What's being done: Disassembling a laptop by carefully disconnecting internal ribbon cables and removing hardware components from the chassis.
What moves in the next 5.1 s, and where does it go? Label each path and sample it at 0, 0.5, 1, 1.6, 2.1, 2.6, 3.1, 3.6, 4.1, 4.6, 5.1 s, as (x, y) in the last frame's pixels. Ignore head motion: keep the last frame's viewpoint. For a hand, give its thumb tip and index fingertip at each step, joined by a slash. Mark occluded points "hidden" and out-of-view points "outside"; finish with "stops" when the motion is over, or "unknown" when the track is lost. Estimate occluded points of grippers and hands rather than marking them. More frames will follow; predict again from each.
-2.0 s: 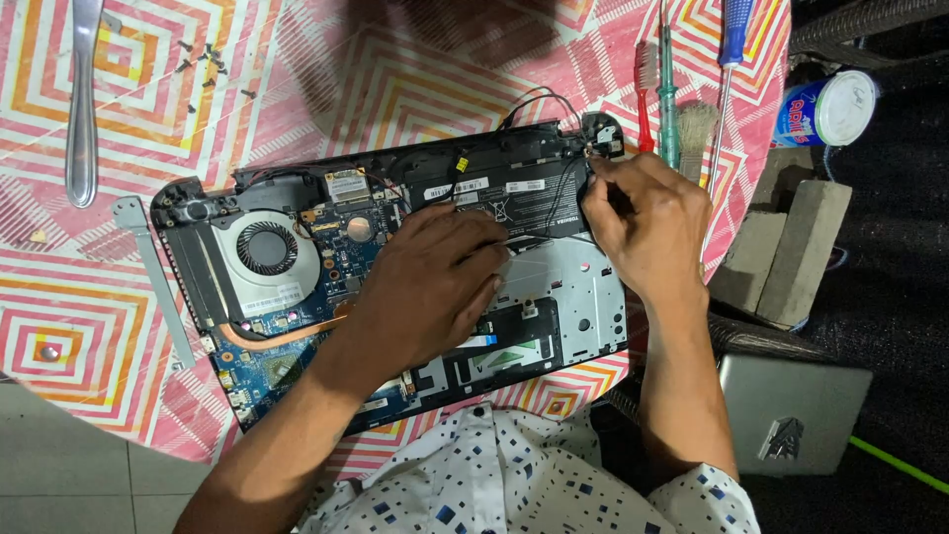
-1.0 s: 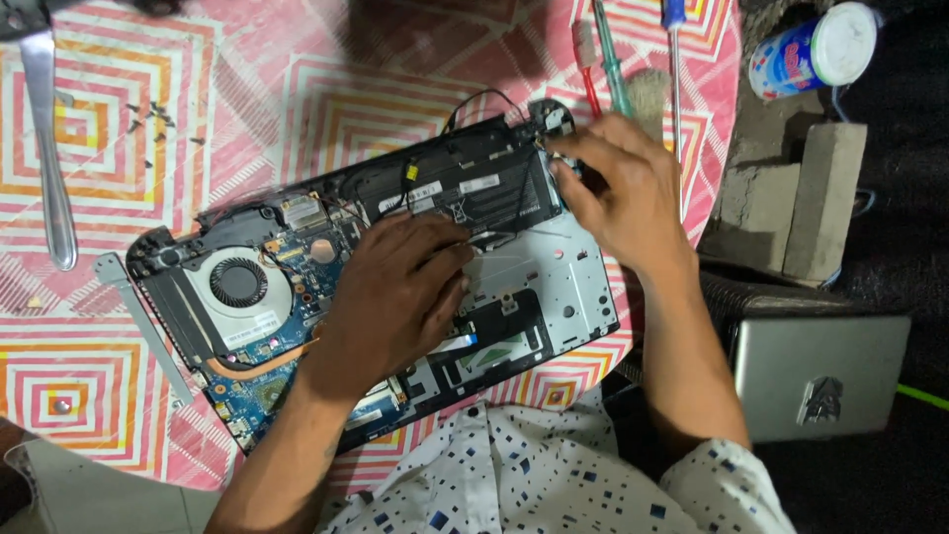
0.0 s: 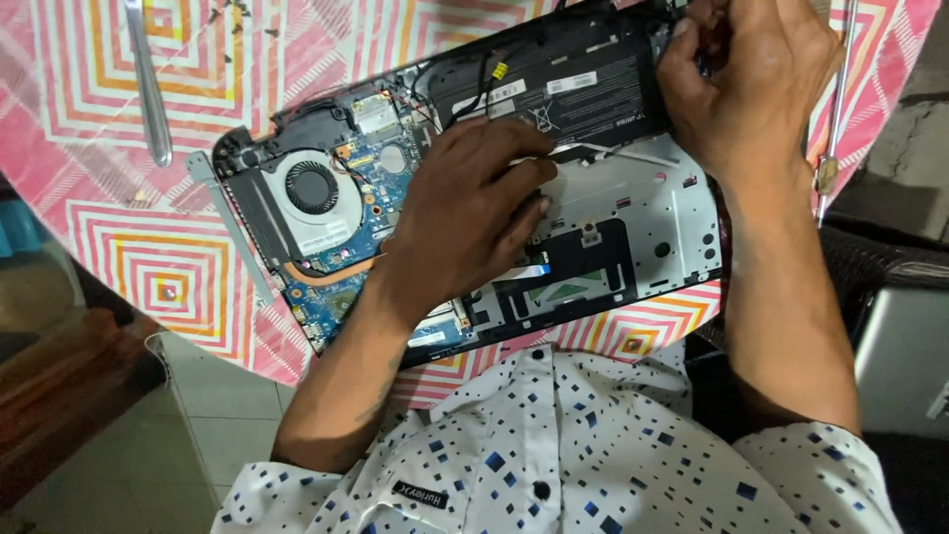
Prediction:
thin black cable with connector: (608, 148) (636, 143) (633, 169) (645, 142) (645, 134) (663, 148) (683, 244) (557, 360) (547, 367) (538, 373) (538, 371)
opened laptop chassis: (467, 185) (466, 182) (464, 195) (463, 205) (467, 203) (471, 214) (504, 207) stops
left hand: (547, 202)/(551, 173) (546, 200)/(550, 177) (547, 208)/(549, 184) (557, 173)/(560, 150) (555, 157)/(561, 139) (548, 161)/(557, 145) (613, 270)/(685, 209) (492, 397)/(485, 400) (505, 408)/(497, 401) (502, 421)/(496, 411) (503, 431)/(495, 418)
right hand: (688, 24)/(705, 17) (745, 113)/(773, 110) (705, 212)/(723, 211) (714, 185)/(729, 175) (721, 180)/(736, 151) (739, 178)/(762, 160) (717, 265)/(721, 247) (610, 347)/(603, 341) (593, 340)/(586, 334) (587, 337)/(579, 335) (580, 339)/(574, 329)

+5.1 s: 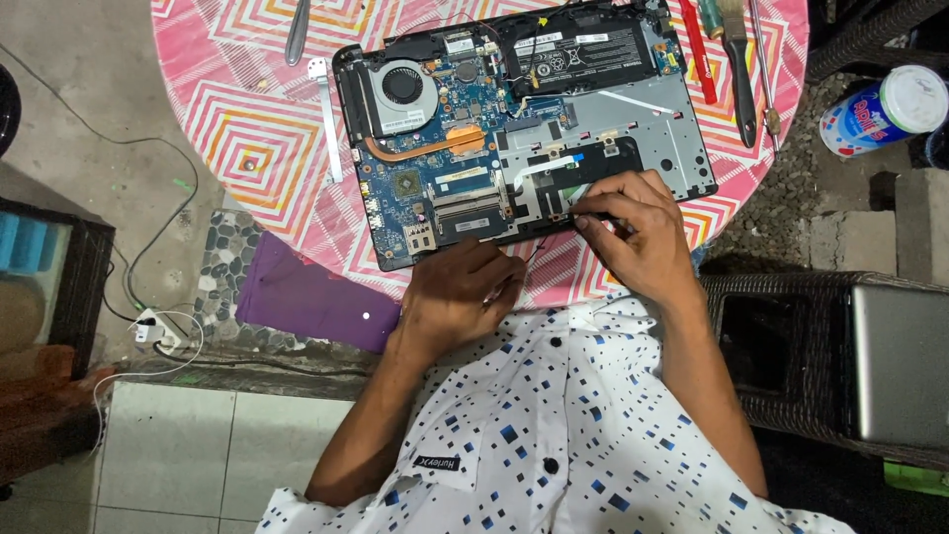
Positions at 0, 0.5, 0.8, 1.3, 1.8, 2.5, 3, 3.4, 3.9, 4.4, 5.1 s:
thin black cable with connector: (549, 234) (530, 233) (520, 233) (518, 231) (514, 234) (527, 217) (524, 217) (520, 215) (522, 221) stops
left hand: (523, 277)/(515, 274) (504, 278)/(513, 271) (495, 273)/(503, 266) (493, 268)/(500, 268) (484, 279)/(499, 281) (514, 264)/(505, 240) (503, 240)/(498, 232) (499, 231)/(517, 203) (495, 236)/(511, 224) stops
right hand: (578, 220)/(573, 211) (560, 219)/(555, 213) (554, 221)/(544, 213) (552, 223)/(542, 219) (550, 233)/(542, 227) (559, 226)/(549, 214) (550, 222)/(544, 206) (531, 225)/(532, 221) (539, 221)/(536, 221) (533, 218)/(530, 221) (540, 226)/(534, 223)

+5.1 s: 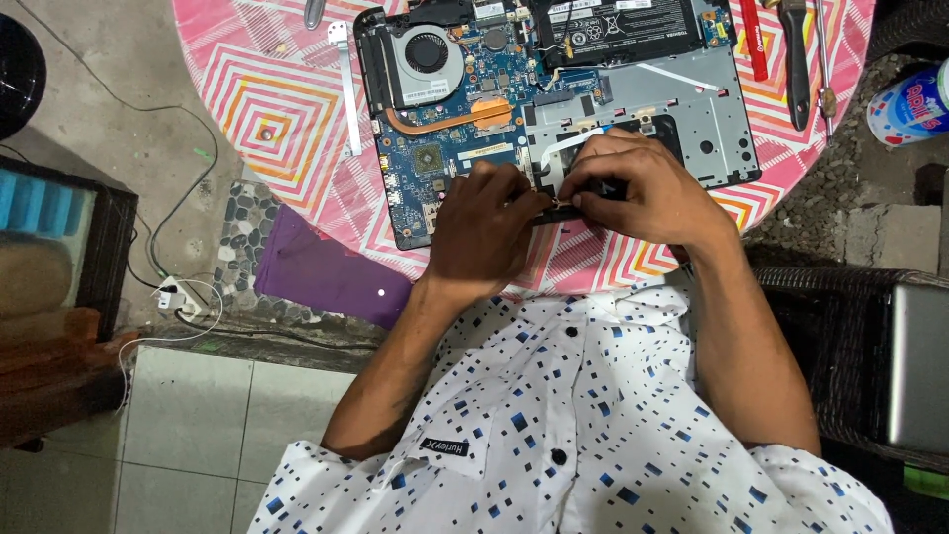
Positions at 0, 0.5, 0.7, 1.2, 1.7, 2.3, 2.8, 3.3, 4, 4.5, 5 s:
thin black cable with connector: (555, 203) (554, 208) (551, 207) (549, 210) (550, 210) (567, 209) (568, 206) (568, 199) (569, 193) (569, 192) (588, 191)
right hand: (576, 205)/(569, 202) (569, 214)/(569, 211) (561, 215)/(563, 202) (555, 213)/(560, 204) (558, 214)/(564, 210) (602, 215)/(589, 208) (599, 211)/(588, 203) (594, 194)/(588, 194) (594, 187)/(590, 187) (591, 185)/(590, 188) (616, 175)/(612, 181)

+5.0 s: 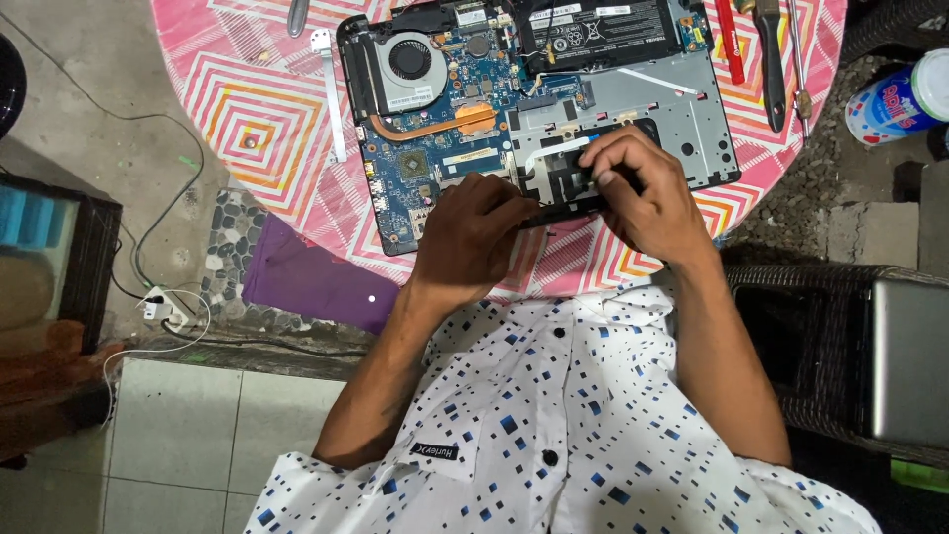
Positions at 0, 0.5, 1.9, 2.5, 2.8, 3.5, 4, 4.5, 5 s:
thin black cable with connector: (571, 193) (646, 189) (611, 172) (616, 168) (622, 167) (619, 169) stops
opened laptop chassis: (535, 113) (535, 113) (547, 108) (569, 105) (573, 105) (572, 107) (569, 101) stops
left hand: (520, 222)/(536, 215) (344, 171)/(348, 152) (386, 171)/(359, 150) (383, 157)/(370, 140) (384, 153)/(371, 137) (365, 154)/(369, 139) (348, 165)/(320, 80) (347, 171)/(337, 83) (351, 175)/(376, 129)
right hand: (599, 176)/(595, 182) (689, 170)/(683, 177) (655, 181)/(650, 170) (647, 183)/(650, 173) (651, 182)/(654, 178) (649, 187)/(652, 179) (647, 182)/(650, 176) stops

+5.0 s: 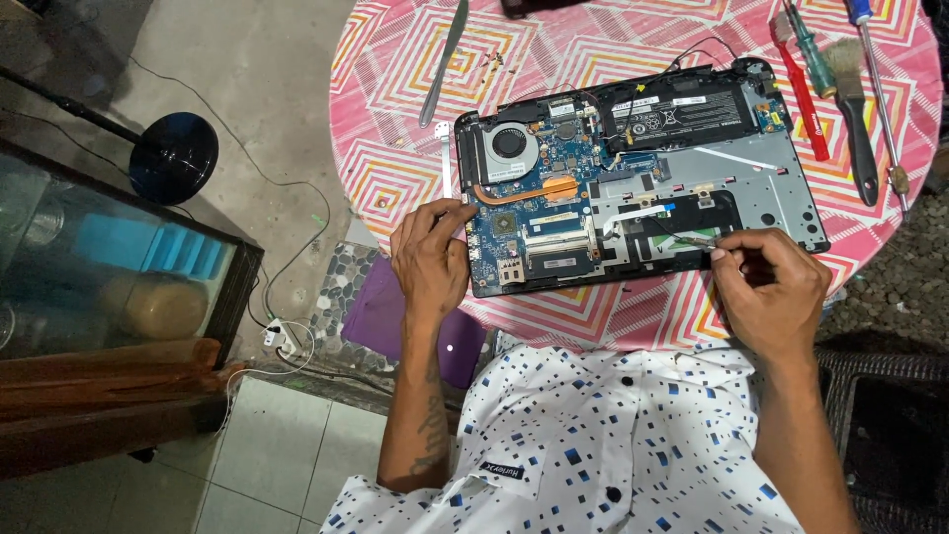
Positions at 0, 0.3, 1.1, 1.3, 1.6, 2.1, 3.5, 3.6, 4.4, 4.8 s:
opened laptop chassis: (635, 182) (636, 183) (634, 178) (634, 179) (634, 178) (633, 183) (617, 189) (615, 188) (615, 189) (614, 198)
left hand: (452, 245)/(475, 210) (452, 246)/(474, 199) (457, 235)/(476, 208) (460, 232)/(478, 207) (481, 232)/(484, 212) (481, 235)/(480, 213) (474, 244)/(467, 223) stops

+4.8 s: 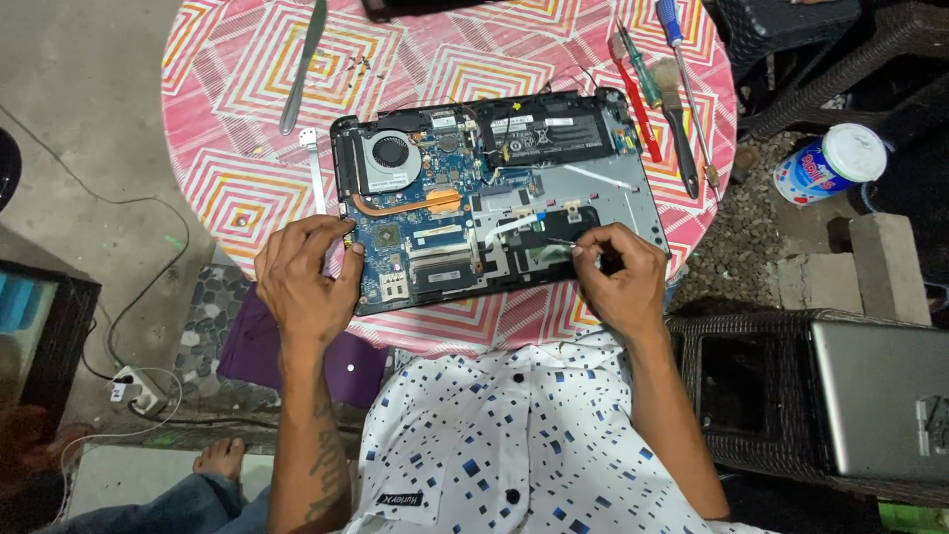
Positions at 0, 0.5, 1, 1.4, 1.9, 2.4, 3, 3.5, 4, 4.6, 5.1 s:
thin black cable with connector: (552, 240) (550, 245) (551, 249) (552, 246) (551, 246) (553, 244) (555, 245) (553, 231) (552, 214) (560, 223) (560, 220)
right hand: (576, 250)/(580, 250) (574, 250)/(576, 253) (570, 254)/(575, 257) (569, 254)/(575, 257) (572, 252)/(573, 250) (576, 248)/(575, 249) (576, 252)/(579, 249) (581, 242)/(572, 232) (595, 240)/(597, 229) stops

